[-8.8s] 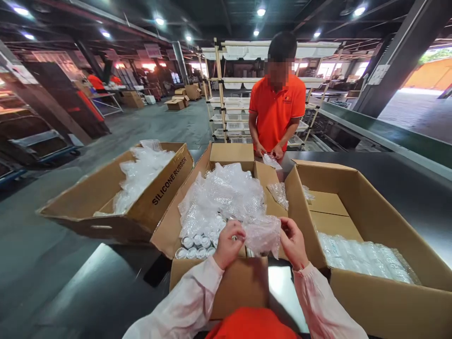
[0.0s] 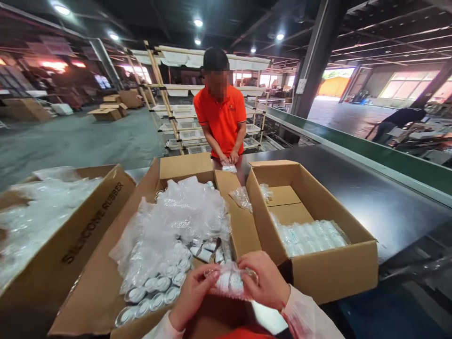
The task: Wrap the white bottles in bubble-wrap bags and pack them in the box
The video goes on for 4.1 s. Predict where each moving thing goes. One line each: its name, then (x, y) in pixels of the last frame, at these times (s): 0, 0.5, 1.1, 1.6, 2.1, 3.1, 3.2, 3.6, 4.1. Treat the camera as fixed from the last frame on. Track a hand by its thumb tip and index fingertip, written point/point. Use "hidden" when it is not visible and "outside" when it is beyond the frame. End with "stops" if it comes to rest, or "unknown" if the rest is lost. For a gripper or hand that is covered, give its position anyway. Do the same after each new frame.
clear bubble-wrap bag: (229, 282) (279, 196) (279, 208) (279, 218) stops
small white bottle: (230, 282) (279, 196) (279, 208) (279, 218) stops
clear bubble-wrap bag: hidden hidden hidden (199, 205) (211, 253) (244, 244) (242, 254) (246, 253) (242, 237)
small white bottle: hidden hidden hidden hidden hidden hidden hidden (233, 260) (236, 246)
left hand: (221, 271)/(223, 270) (214, 243)/(215, 241) (216, 225)/(216, 219) (188, 194)/(194, 194) (191, 241)/(192, 238) unknown
right hand: (240, 280)/(236, 271) (276, 198)/(279, 198) (265, 197)/(267, 190) (233, 236)/(229, 233) (242, 253)/(236, 236) (235, 251)/(237, 259) (238, 253)/(239, 261) (243, 254)/(239, 256) (254, 256)/(248, 250)

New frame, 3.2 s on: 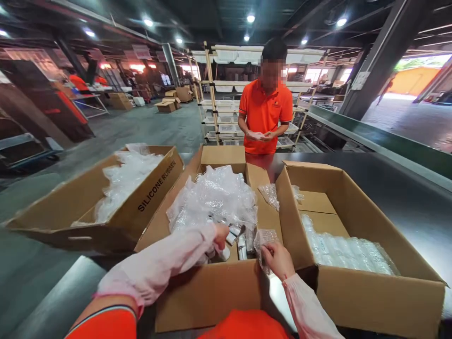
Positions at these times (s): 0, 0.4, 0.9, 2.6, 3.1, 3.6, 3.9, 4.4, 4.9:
clear bubble-wrap bag: (266, 247) (270, 248) (269, 231) (241, 258) (254, 273) (257, 246) (263, 255) hidden hidden
small white bottle: hidden (258, 249) (262, 237) (246, 281) (255, 262) (254, 249) (263, 255) hidden hidden
right hand: (263, 245)/(262, 252) (268, 248)/(263, 249) (279, 253)/(273, 245) (256, 270)/(258, 276) (263, 256)/(263, 251) (269, 244)/(265, 241) (260, 272)/(261, 242) unknown

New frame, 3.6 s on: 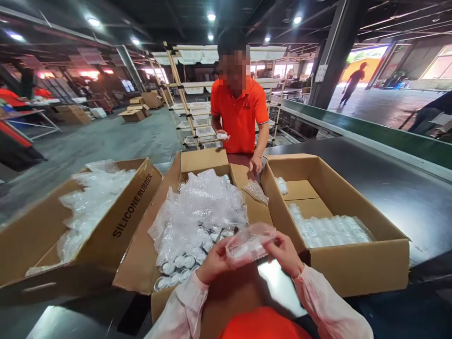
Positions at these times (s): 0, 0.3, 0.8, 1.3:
clear bubble-wrap bag: (249, 245) (257, 253) hidden hidden
small white bottle: (247, 249) (257, 253) hidden hidden
left hand: (239, 262)/(243, 242) (244, 245)/(249, 245) (234, 228)/(232, 226) (242, 234)/(239, 236)
right hand: (261, 240)/(257, 239) (256, 270)/(254, 240) unknown

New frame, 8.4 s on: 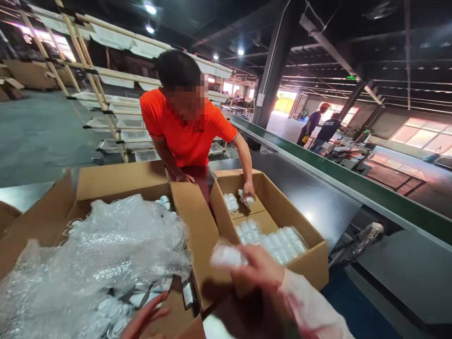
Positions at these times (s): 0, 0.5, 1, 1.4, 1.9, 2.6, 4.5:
clear bubble-wrap bag: hidden hidden hidden (161, 240) (166, 303) (167, 332) (208, 271)

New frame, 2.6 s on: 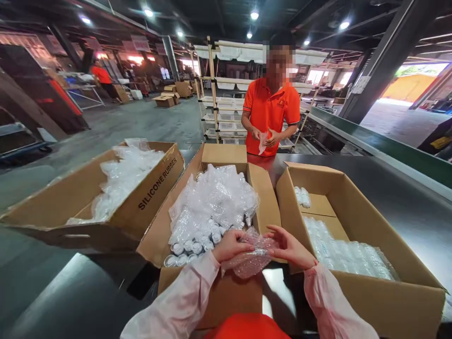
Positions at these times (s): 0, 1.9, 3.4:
clear bubble-wrap bag: (250, 254) (275, 238) (253, 245)
left hand: (256, 247)/(255, 245) (251, 251)/(254, 244) (253, 252)/(247, 230)
right hand: (269, 251)/(265, 236) (263, 253)/(257, 246) (263, 240)/(259, 245)

